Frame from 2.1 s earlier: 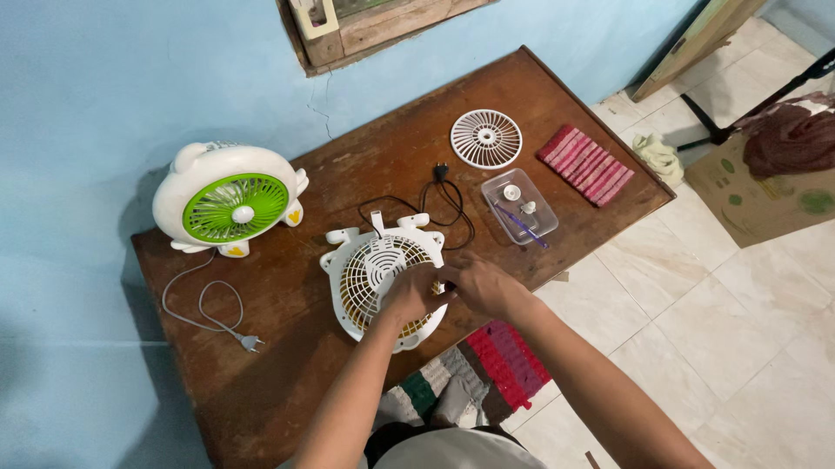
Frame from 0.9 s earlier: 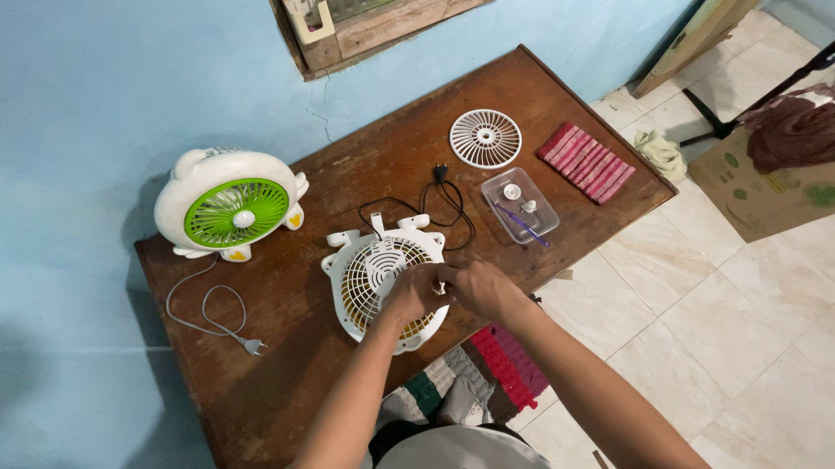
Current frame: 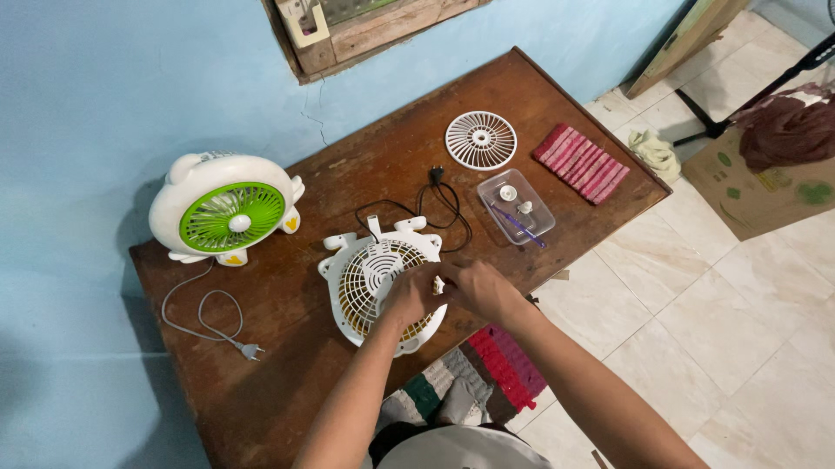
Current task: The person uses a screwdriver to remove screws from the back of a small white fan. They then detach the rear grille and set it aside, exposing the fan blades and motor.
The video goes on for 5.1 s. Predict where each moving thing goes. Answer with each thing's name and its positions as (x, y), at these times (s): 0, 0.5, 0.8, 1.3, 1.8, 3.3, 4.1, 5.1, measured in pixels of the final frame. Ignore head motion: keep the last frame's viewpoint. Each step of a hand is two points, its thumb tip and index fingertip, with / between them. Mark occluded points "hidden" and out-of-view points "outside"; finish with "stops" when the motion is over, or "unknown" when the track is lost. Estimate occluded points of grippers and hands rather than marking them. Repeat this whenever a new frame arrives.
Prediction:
left hand: (451, 294)/(446, 280) (449, 296)/(441, 288) (454, 292)/(450, 276) (450, 294)/(447, 280) (451, 294)/(448, 280) (440, 282)/(447, 272) (440, 290)/(443, 283) (441, 289)/(442, 283)
right hand: (444, 291)/(436, 273) (444, 290)/(437, 273) (446, 289)/(441, 275) (443, 291)/(435, 272) (446, 292)/(441, 274) (452, 283)/(456, 279) (451, 287)/(436, 280) (455, 286)/(449, 277)

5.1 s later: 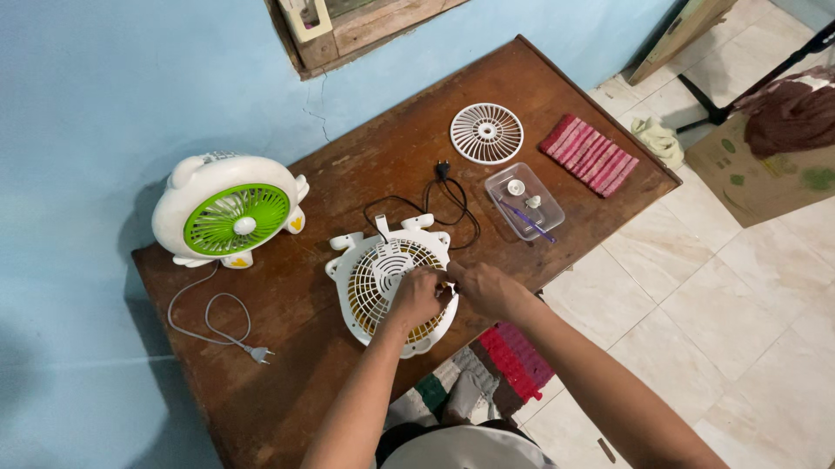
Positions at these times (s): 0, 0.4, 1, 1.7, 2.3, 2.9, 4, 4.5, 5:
red and black screwdriver: (445, 287) (449, 281) (455, 282) (457, 285) (467, 287) (452, 285) (456, 291) (454, 289) (457, 282)
left hand: (448, 291)/(449, 284) (458, 299)/(449, 263) (459, 293)/(452, 284) (463, 299)/(453, 287) (462, 297)/(464, 276) (460, 297)/(453, 283) (461, 302)/(454, 293) (461, 300)/(448, 292) (456, 299)/(454, 281)
right hand: (463, 288)/(457, 278) (443, 302)/(443, 280) (465, 288)/(449, 274) (464, 290)/(454, 285) (491, 288)/(466, 269) (453, 292)/(452, 278) (461, 295)/(448, 284) stops

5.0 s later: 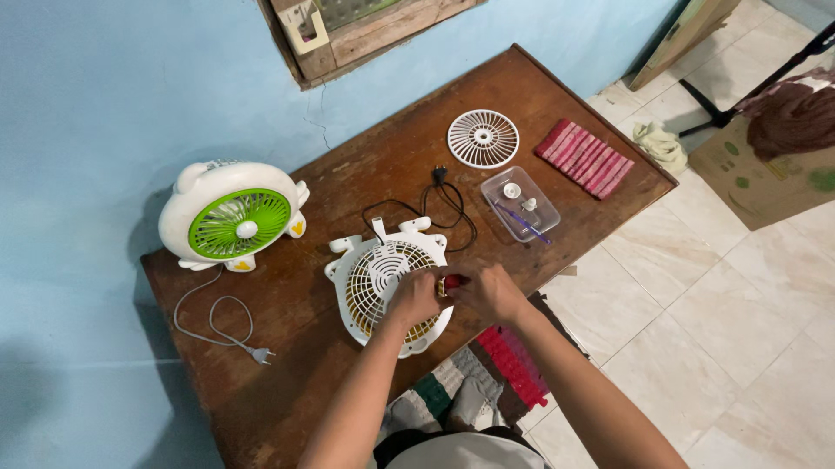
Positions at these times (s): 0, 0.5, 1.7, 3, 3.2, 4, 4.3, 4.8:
red and black screwdriver: (451, 281) (455, 284) (444, 285) (489, 309) (471, 320) (410, 340) (413, 338) (413, 346)
left hand: (452, 299)/(449, 281) (453, 298)/(452, 283) (457, 296)/(446, 283) (385, 335)/(386, 329) (380, 367)/(382, 362) (406, 349)/(415, 351) (412, 350)/(420, 353) (407, 353)/(412, 356)
right hand: (454, 294)/(445, 271) (458, 298)/(451, 285) (451, 303)/(438, 277) (498, 300)/(495, 301) (470, 321)/(477, 321) (401, 349)/(411, 328) (403, 347)/(416, 328) (402, 355)/(412, 333)

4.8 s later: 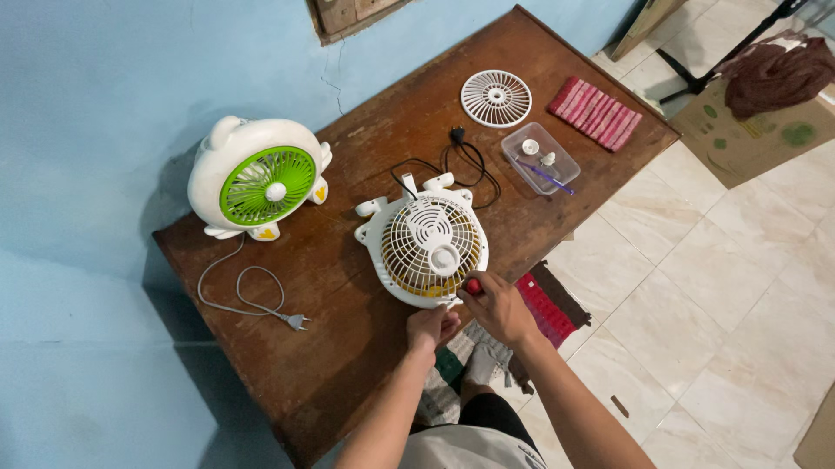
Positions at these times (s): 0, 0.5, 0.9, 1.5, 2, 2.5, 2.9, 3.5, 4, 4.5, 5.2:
red and black screwdriver: (471, 287) (463, 278) (459, 285) (445, 285) (457, 288) (457, 292) (458, 288) (465, 285) (461, 296) stops
left hand: (444, 307)/(449, 311) (439, 307)/(445, 310) (440, 307)/(445, 309) (433, 295)/(438, 290) (437, 280)/(460, 284) (457, 302)/(451, 287) (457, 300)/(458, 287) (466, 296)/(465, 284) (459, 305)/(451, 292) (460, 296)/(456, 282) (460, 299)/(460, 288)
right hand: (462, 295)/(468, 275) (452, 285)/(469, 275) (460, 292)/(454, 277) (452, 289)/(446, 279) (449, 296)/(452, 276) (462, 305)/(449, 291) (459, 300)/(450, 282) (467, 294)/(458, 279) (461, 308)/(452, 294) (465, 303)/(461, 285) (463, 303)/(453, 288)

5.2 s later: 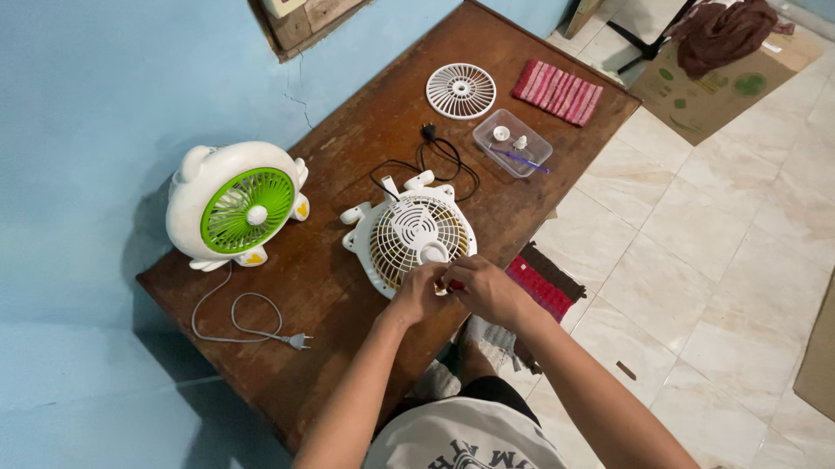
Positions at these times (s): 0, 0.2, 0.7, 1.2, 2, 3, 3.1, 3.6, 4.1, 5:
red and black screwdriver: (453, 284) (452, 283) (452, 282) (451, 280) (451, 284) (446, 286) (444, 284) (444, 284) (450, 283) (387, 263)
left hand: (453, 291)/(451, 280) (453, 291)/(448, 279) (451, 288)/(448, 276) (454, 291)/(448, 279) (449, 295)/(448, 285) (448, 292)/(447, 282) (447, 291)/(446, 280) (446, 291)/(443, 280) (448, 292)/(452, 277) (407, 268)/(397, 262)

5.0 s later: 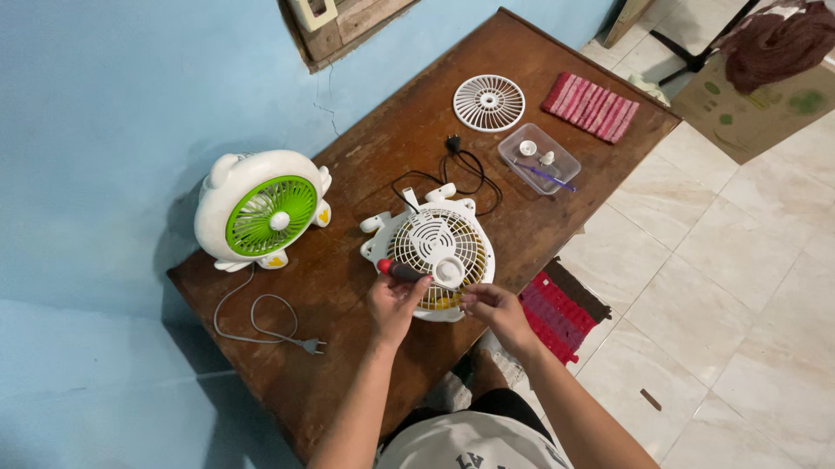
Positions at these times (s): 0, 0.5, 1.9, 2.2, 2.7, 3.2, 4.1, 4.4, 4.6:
red and black screwdriver: (407, 272) (424, 243) (466, 166) (432, 211) (401, 276) (477, 256) (489, 225) (487, 237) (487, 224)
left hand: (427, 279)/(417, 272) (443, 250)/(434, 240) (479, 168)/(468, 159) (450, 208)/(439, 195) (400, 300)/(391, 274) (378, 286)/(365, 273) (378, 288)/(362, 287) (374, 285)/(373, 284) (388, 303)/(386, 303)
right hand: (472, 302)/(467, 289) (492, 268)/(487, 264) (545, 163)/(542, 153) (517, 157)/(511, 145) (400, 297)/(386, 265) (491, 235)/(483, 242) (489, 193)/(481, 207) (495, 207)/(479, 218) (498, 195)/(483, 204)

